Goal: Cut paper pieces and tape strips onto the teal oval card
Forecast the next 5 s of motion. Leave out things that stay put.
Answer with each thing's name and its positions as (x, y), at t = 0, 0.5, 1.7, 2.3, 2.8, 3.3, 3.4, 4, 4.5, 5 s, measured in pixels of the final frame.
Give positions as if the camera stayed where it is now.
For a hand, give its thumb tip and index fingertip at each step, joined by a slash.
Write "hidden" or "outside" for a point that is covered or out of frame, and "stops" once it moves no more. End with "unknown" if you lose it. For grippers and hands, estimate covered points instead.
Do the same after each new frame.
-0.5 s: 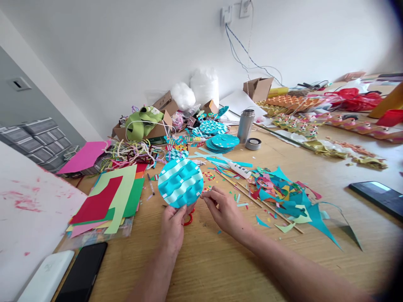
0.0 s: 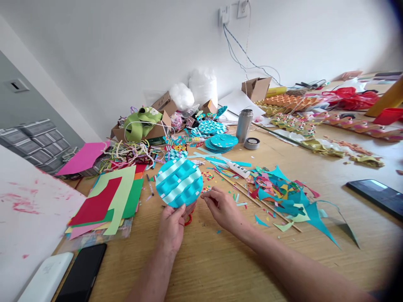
teal oval card with woven strips: (179, 183) (180, 183) (180, 183) (176, 183) (173, 182) (183, 184) (186, 184) (195, 188) stops
left hand: (190, 203)/(188, 195) (190, 203)/(188, 194) (189, 204)/(188, 197) (186, 202)/(184, 196) (184, 201)/(182, 195) (189, 204)/(188, 193) (191, 206)/(191, 195) (196, 210)/(196, 202) stops
right hand: (207, 197)/(199, 199) (206, 197)/(199, 199) (204, 197)/(199, 200) (205, 197)/(199, 200) (245, 173)/(240, 176) (238, 176)/(234, 167) (229, 176)/(226, 171) (222, 180)/(221, 187) stops

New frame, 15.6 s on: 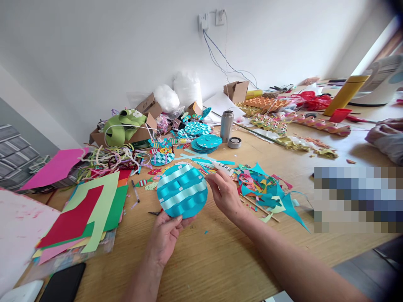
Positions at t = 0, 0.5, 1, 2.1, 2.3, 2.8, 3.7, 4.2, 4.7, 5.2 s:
teal oval card with woven strips: (182, 191) (183, 191) (182, 191) (177, 190) (181, 193) (181, 195) (168, 189) (156, 189) (162, 189) (162, 190)
left hand: (186, 214)/(183, 198) (185, 214)/(183, 200) (184, 214)/(183, 200) (177, 211)/(177, 200) (177, 213)/(178, 201) (174, 216)/(177, 203) (186, 208)/(187, 199) (174, 205)/(173, 198) (181, 208)/(180, 201) (182, 207)/(181, 200)
right hand: (209, 180)/(205, 183) (210, 180)/(204, 182) (211, 180)/(205, 182) (214, 173)/(211, 170) (207, 181)/(205, 184) (203, 186)/(207, 193) (190, 196)/(189, 205) (188, 200)/(188, 189) (185, 201)/(186, 209) (185, 201)/(188, 209)

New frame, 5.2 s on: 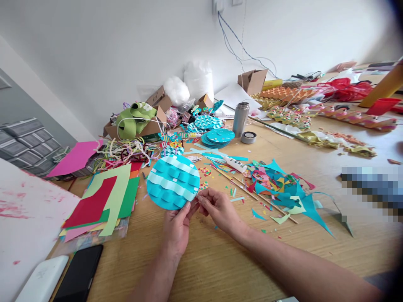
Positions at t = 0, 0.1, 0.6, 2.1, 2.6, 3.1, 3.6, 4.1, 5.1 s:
teal oval card with woven strips: (173, 183) (173, 183) (174, 183) (174, 184) (174, 185) (171, 185) (164, 184) (165, 184) (186, 183)
left hand: (193, 201)/(192, 194) (193, 201)/(191, 194) (194, 202)/(193, 196) (192, 201)/(192, 194) (192, 201)/(193, 195) (189, 201)/(189, 194) (181, 199)/(184, 193) (182, 199)/(184, 193) (191, 206)/(190, 196)
right hand: (197, 196)/(199, 204) (196, 196)/(199, 204) (197, 196)/(199, 204) (196, 194)/(198, 201) (197, 194)/(198, 200) (198, 193)/(200, 197) (216, 176)/(216, 176) (252, 158)/(258, 158) (214, 176)/(216, 181)

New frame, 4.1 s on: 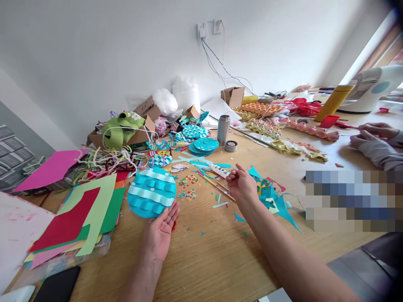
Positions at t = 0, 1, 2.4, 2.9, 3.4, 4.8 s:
teal oval card with woven strips: (152, 193) (173, 191) (170, 186) (164, 186) (167, 187) (168, 187)
left hand: (169, 208)/(171, 201) (177, 213)/(176, 203) (178, 208)/(177, 201) (172, 206)/(172, 200) (174, 207)/(174, 203) (176, 208)/(175, 205)
right hand: (232, 166)/(238, 165) (198, 183)/(201, 187) (187, 200)/(187, 202) (180, 206)/(183, 212) (180, 210)/(179, 216) (181, 209)/(180, 214)

